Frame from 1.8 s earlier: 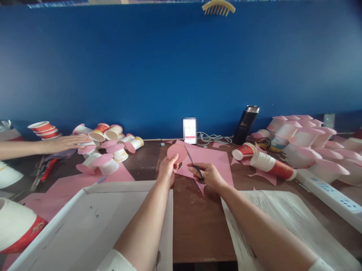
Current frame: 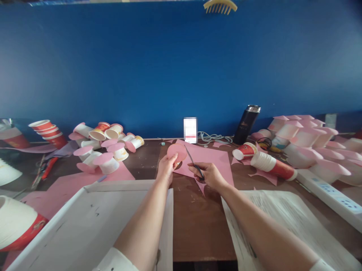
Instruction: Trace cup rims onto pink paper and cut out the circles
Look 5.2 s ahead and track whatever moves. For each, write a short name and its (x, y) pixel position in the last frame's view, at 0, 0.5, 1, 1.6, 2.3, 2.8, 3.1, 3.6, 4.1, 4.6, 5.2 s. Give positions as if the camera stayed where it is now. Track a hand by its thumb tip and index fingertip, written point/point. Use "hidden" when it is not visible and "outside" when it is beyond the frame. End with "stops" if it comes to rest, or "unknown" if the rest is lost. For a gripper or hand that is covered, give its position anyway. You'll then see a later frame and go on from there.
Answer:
right hand: (189, 168)/(187, 165) (190, 166)/(189, 164) (191, 166)/(189, 164) (190, 166)/(189, 165) (195, 161)/(194, 163) (194, 163)/(193, 163) (193, 163)/(192, 163) (194, 163)/(192, 163) (190, 167)/(187, 165) stops

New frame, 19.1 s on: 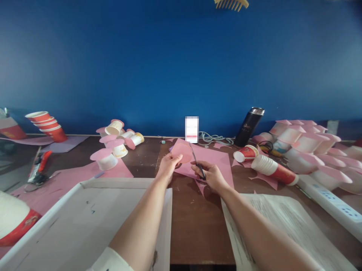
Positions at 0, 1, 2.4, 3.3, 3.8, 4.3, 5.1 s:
black-handled scissors: (197, 165) (198, 164) (206, 164) (202, 165) (204, 162) (201, 161) (199, 163)
pink paper circle: (182, 151) (179, 151) (183, 151) (204, 154) (195, 148) (187, 140) (192, 142)
left hand: (183, 154)/(181, 158) (182, 153)/(179, 155) (184, 152)/(181, 155) (201, 153)/(199, 158) (192, 147)/(192, 152) (187, 144)/(185, 148) (191, 146)/(189, 149)
right hand: (193, 166)/(191, 164) (194, 165)/(193, 164) (203, 163)/(210, 166) (203, 166)/(204, 166) (204, 163)/(204, 157) (199, 161)/(198, 160) (196, 163)/(196, 161)

